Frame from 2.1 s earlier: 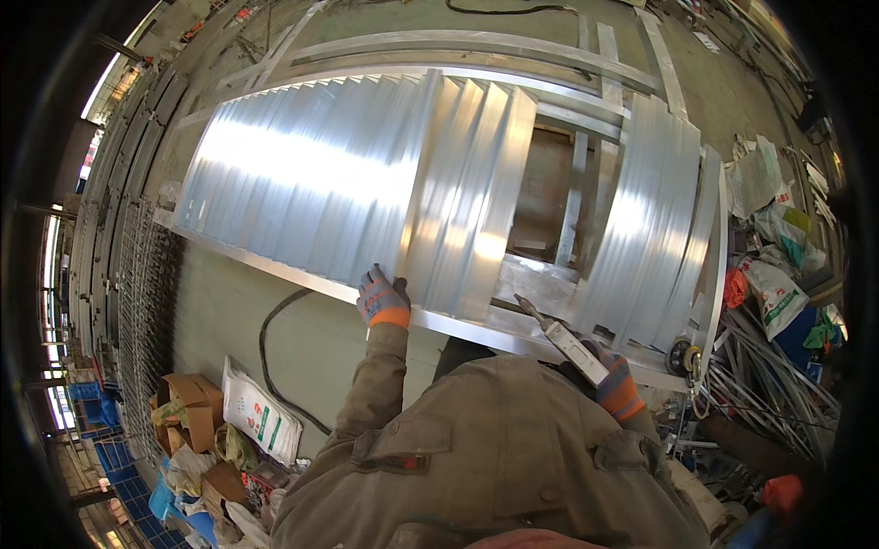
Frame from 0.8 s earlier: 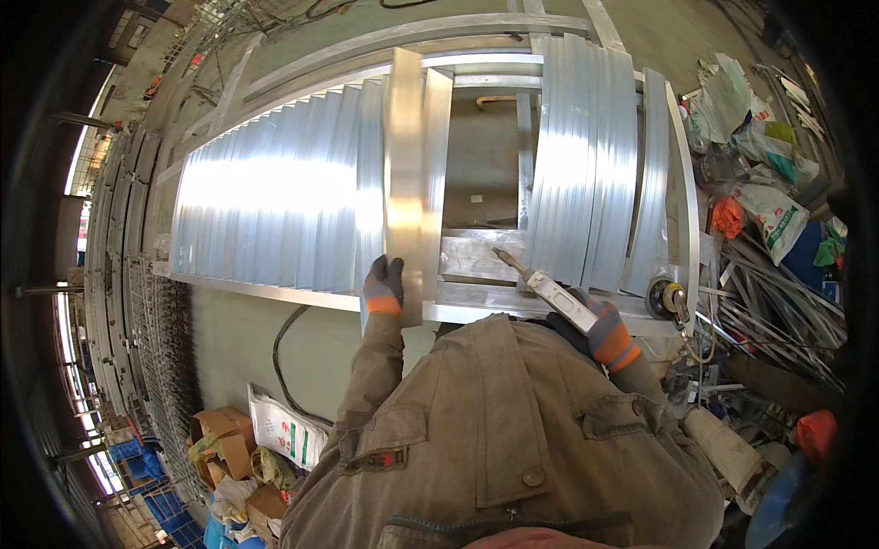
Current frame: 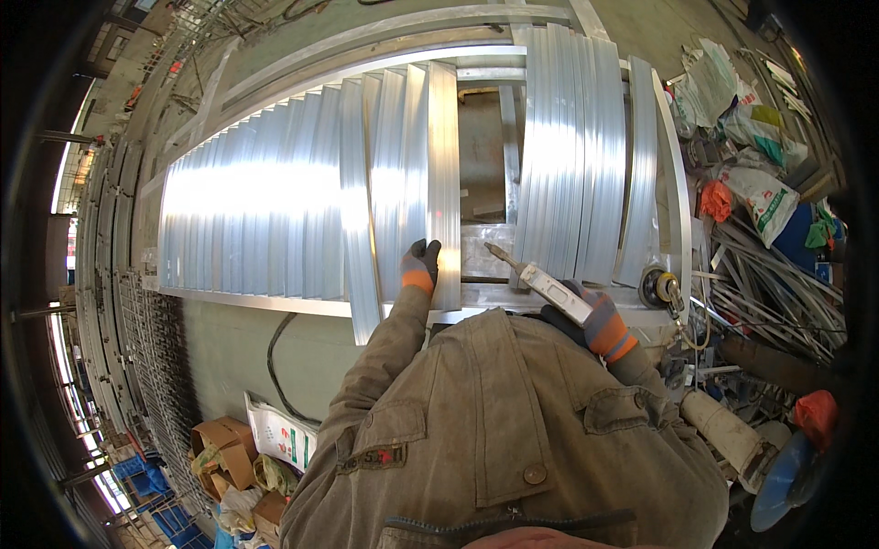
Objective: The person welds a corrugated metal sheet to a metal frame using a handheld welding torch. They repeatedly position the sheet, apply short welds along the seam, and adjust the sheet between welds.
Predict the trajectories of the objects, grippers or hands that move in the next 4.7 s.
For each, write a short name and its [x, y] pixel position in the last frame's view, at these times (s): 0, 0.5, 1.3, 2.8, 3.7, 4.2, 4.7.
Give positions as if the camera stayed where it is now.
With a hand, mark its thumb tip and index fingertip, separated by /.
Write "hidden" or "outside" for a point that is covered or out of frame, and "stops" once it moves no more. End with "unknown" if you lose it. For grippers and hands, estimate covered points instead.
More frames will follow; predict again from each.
handheld welding torch: [554, 291] [553, 290] [554, 273] [486, 274] [484, 280] [493, 288] [497, 288]
ribbed aluminium slat: [444, 178] [443, 178] [440, 207] [423, 188] [423, 194] stops
right hand: [569, 312]/[562, 289] [551, 311]/[558, 287] [552, 300]/[551, 273] [498, 288]/[490, 280] [498, 295]/[493, 286] [523, 287]/[515, 283] [526, 287]/[524, 284]

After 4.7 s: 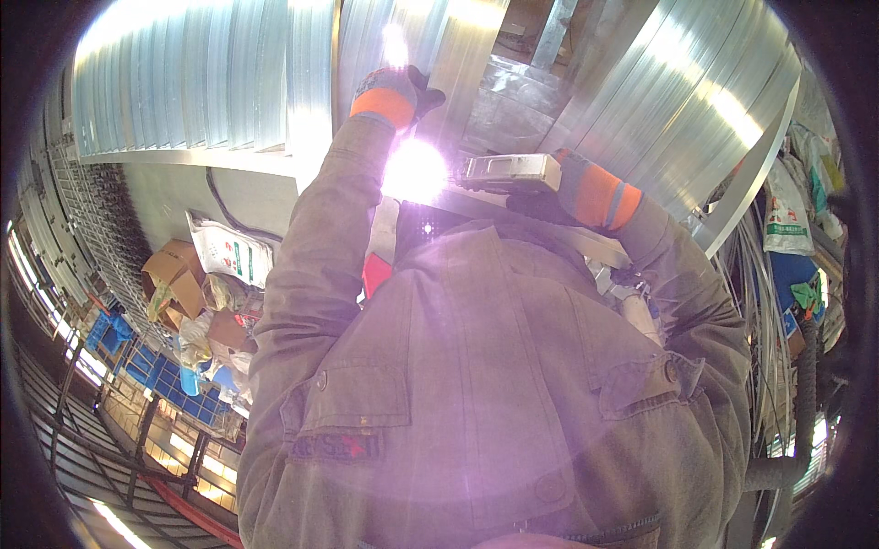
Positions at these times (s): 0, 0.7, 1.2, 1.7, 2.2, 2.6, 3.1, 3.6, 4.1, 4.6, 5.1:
handheld welding torch: [505, 173] [513, 172] [520, 172] [526, 179] [586, 226] [607, 249] [606, 253] [603, 243] [611, 245] [615, 250] [642, 250]
ribbed aluminium slat: [459, 69] [460, 69] [432, 51] stops
ribbed aluminium slat: [310, 71] [310, 71] [310, 71] [310, 71] outside [512, 20] [548, 36] [551, 34] [545, 44] [531, 78] [520, 77]
left hand: [443, 100]/[416, 92] [435, 96]/[417, 86] [388, 82]/[387, 77] [319, 128]/[282, 112] [291, 128]/[267, 116] [437, 100]/[420, 85] [487, 93]/[460, 77] [490, 88]/[463, 72] [491, 85]/[466, 70] [508, 90]/[481, 74] [486, 92]/[459, 72]
right hand: [546, 190]/[543, 182] [552, 188]/[546, 177] [533, 205]/[524, 183] [529, 215]/[513, 183] [573, 252]/[589, 224] [590, 272]/[607, 249] [594, 279]/[613, 255] [590, 265]/[610, 242] [596, 267]/[616, 241] [599, 269]/[616, 244] [622, 278]/[632, 245]

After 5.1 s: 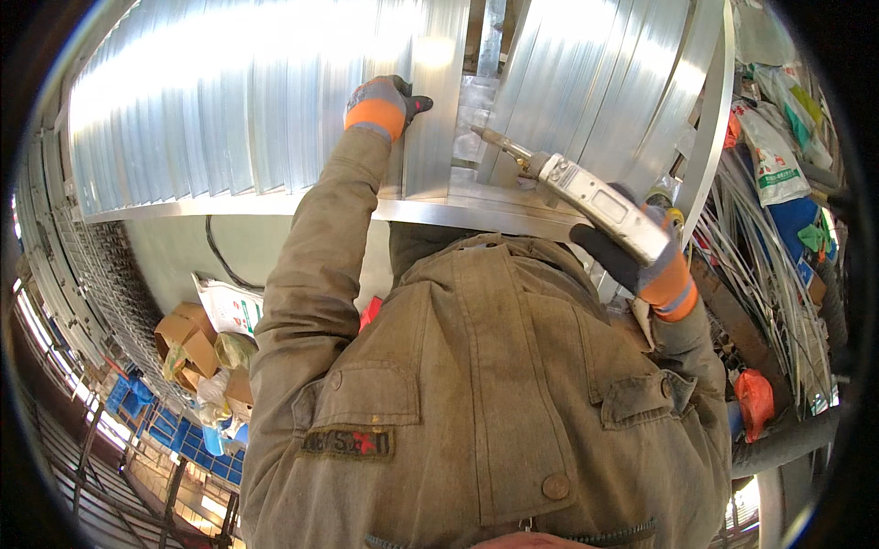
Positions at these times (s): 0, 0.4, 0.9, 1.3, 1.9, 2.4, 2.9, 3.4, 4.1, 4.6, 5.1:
handheld welding torch: [596, 203] [597, 147] [501, 172] [492, 177] [490, 182] [487, 174] [491, 179] [499, 181] [504, 181] [510, 184] [639, 196]
left hand: [425, 104]/[400, 93] [425, 108]/[401, 97] [426, 108]/[402, 102] [428, 109]/[404, 105] [428, 107]/[403, 104] [431, 106]/[403, 103] [429, 105]/[401, 102] [424, 107]/[397, 102] [428, 107]/[399, 104] [428, 106]/[401, 100] [441, 91]/[401, 73]
right hand: [584, 239]/[583, 200] [589, 197]/[579, 148] [520, 198]/[501, 174] [516, 200]/[502, 179] [523, 194]/[510, 177] [520, 194]/[501, 183] [519, 198]/[512, 182] [522, 202]/[514, 182] [519, 205]/[515, 188] [524, 211]/[519, 190] [617, 224]/[627, 191]

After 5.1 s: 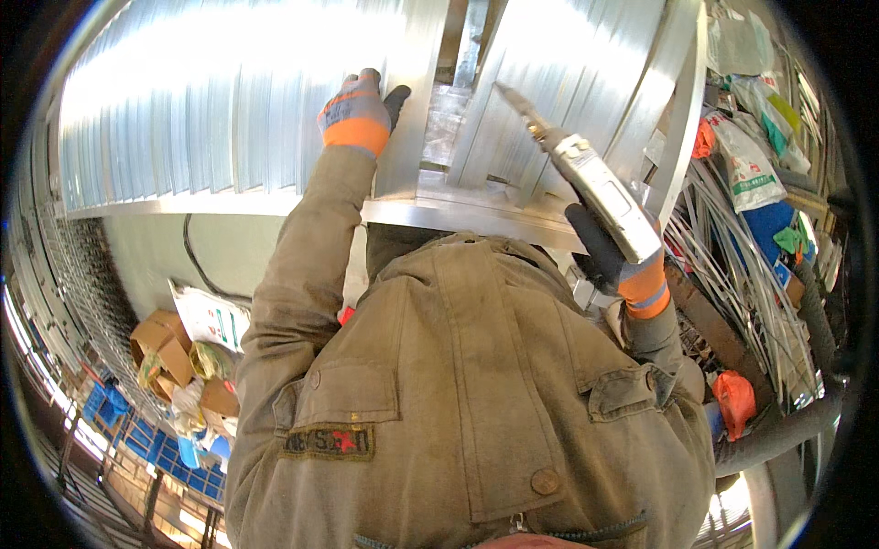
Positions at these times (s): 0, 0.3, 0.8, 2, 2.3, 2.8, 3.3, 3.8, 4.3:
handheld welding torch: [596, 189] [627, 234] [610, 245] [585, 244] [560, 229] [593, 240] [610, 255] [600, 238] [593, 229]
ribbed aluminium slat: [415, 75] [429, 36] stops
bunch of aluminium slats: [508, 69] [508, 69] [540, 38] [296, 1] [262, 28] [272, 25] [281, 23] stops
ribbed aluminium slat: hidden hidden hidden [636, 92] [636, 92] [636, 92] [627, 96] [560, 59] [535, 80]
left hand: [413, 98]/[377, 81] [511, 167]/[459, 80] [497, 181]/[450, 83] [292, 134]/[294, 98] [246, 134]/[255, 113] [254, 116]/[232, 99] [529, 126]/[502, 96] [433, 110]/[422, 104] [432, 136]/[413, 128]
right hand: [576, 217]/[585, 185] [601, 246]/[618, 224] [586, 260]/[607, 242] [565, 263]/[583, 247] [538, 250]/[556, 233] [569, 253]/[591, 237] [587, 262]/[607, 251] [579, 249]/[599, 235] [572, 242]/[593, 226]

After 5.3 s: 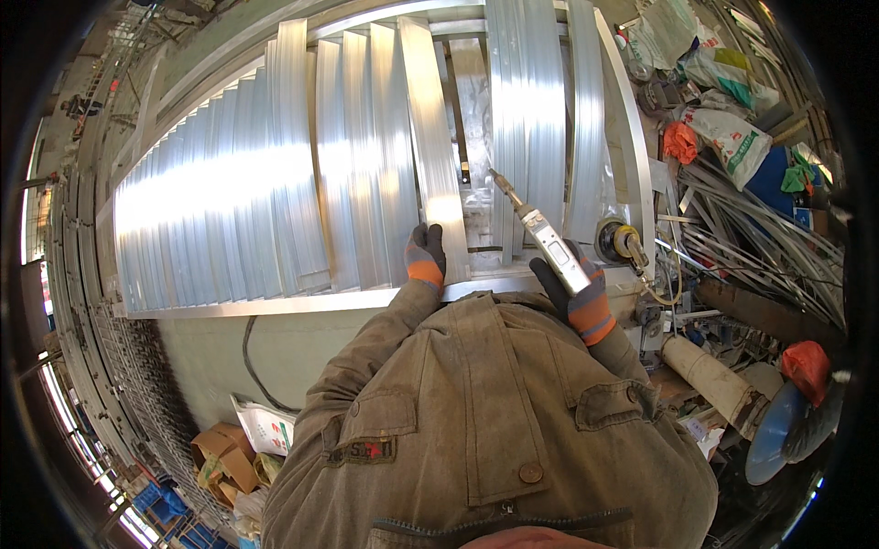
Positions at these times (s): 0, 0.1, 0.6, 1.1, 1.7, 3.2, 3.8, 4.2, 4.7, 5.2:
handheld welding torch: [552, 247] [552, 246] [566, 243] [563, 199] [493, 212] [492, 250] [486, 242] [489, 242] stops
ribbed aluminium slat: [433, 148] [432, 148] [431, 178] [422, 182] [419, 175] [427, 181] [432, 186] stops
left hand: [437, 227]/[429, 226] [436, 227]/[427, 226] [438, 230]/[422, 226] [435, 233]/[415, 230] [433, 235]/[419, 239] stops
right hand: [539, 265]/[549, 248] [538, 265]/[548, 248] [552, 266]/[558, 237] [562, 233]/[552, 200] [500, 234]/[487, 220] [516, 252]/[505, 241] [504, 250]/[496, 244] [501, 256]/[502, 251] stops

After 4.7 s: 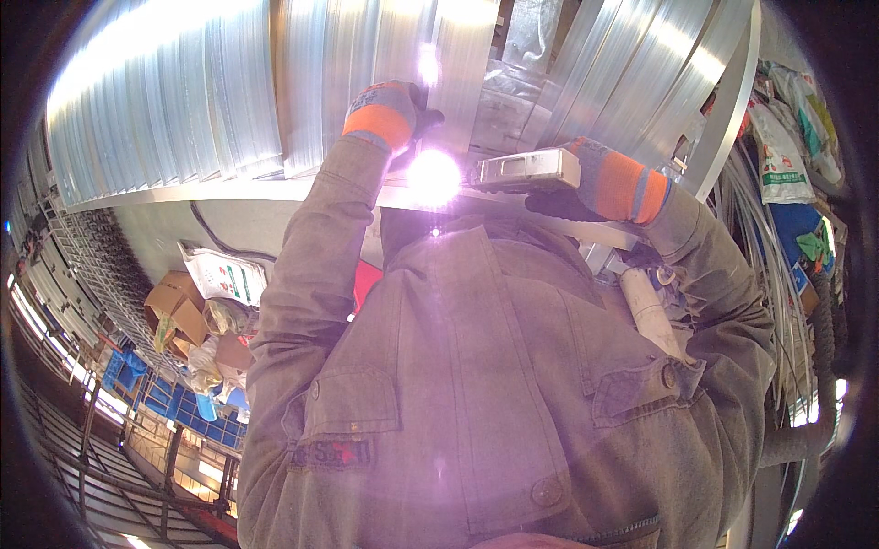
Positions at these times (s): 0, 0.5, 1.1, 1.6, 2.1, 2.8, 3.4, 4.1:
handheld welding torch: [523, 170] [528, 171] [532, 175] [600, 230] [660, 310] [678, 272] [659, 275] [687, 288]
ribbed aluminium slat: [461, 66] [461, 65] [460, 63] [464, 36] outside stops
bunch of aluminium slats: [595, 62] [595, 62] [595, 62] [595, 62] [595, 62] outside outside outside
left hand: [437, 120]/[410, 117] [436, 118]/[407, 116] [438, 120]/[409, 115] [438, 115]/[409, 101] [566, 177]/[525, 92] [485, 125]/[443, 83] [311, 105]/[303, 82] [574, 91]/[533, 51]
right hand: [541, 197]/[532, 179] [537, 203]/[539, 185] [543, 208]/[541, 185] [591, 256]/[598, 230] [622, 303]/[652, 294] [652, 280]/[675, 258] [634, 286]/[657, 270] [666, 293]/[688, 277]

